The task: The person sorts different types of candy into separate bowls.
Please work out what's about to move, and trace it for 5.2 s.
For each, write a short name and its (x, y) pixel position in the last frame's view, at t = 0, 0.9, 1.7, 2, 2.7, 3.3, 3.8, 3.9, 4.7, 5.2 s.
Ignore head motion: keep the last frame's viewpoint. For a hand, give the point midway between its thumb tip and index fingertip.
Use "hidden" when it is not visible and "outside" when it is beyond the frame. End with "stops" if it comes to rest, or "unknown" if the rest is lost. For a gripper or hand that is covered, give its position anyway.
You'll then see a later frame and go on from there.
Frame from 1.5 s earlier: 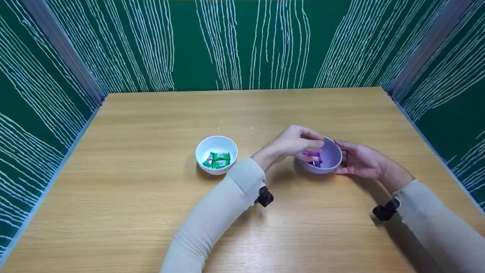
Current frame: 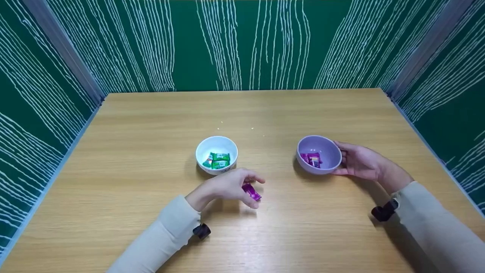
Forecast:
purple wrapped candy: (252, 192) (257, 196) (266, 190) (272, 186) (279, 182) (290, 176) (301, 168) (303, 166) (315, 155) (316, 152)
left hand: (272, 193) (267, 196) (275, 191) (280, 183) (295, 174) (307, 165) (318, 158) (319, 156) (328, 145) (327, 143)

